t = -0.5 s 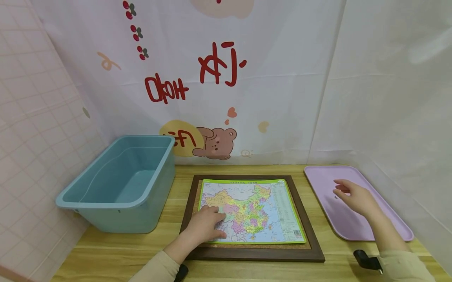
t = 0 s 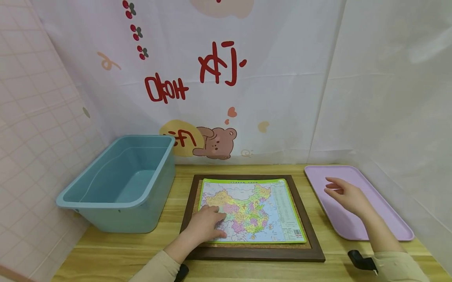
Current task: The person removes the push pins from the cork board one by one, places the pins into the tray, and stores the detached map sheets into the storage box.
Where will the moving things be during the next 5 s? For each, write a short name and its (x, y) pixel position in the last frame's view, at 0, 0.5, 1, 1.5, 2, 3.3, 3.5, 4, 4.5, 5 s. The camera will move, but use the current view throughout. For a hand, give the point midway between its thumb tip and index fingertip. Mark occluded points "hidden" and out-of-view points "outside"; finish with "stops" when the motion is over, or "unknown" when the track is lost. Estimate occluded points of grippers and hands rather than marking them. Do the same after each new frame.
left hand: (226, 229) (226, 229) (226, 229) (223, 221) (219, 213) (208, 196) (206, 193) (203, 195) stops
right hand: (327, 185) (318, 185) (310, 189) (308, 194) (307, 198) (302, 204) stops

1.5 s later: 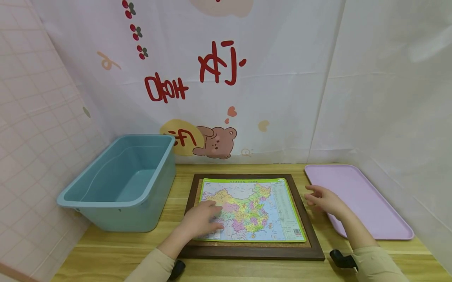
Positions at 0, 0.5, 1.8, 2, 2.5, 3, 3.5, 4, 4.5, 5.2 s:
left hand: (223, 220) (219, 213) (208, 196) (206, 193) (203, 194) (201, 195) (200, 195) (199, 195) (201, 199) (202, 199)
right hand: (307, 193) (307, 197) (301, 204) stops

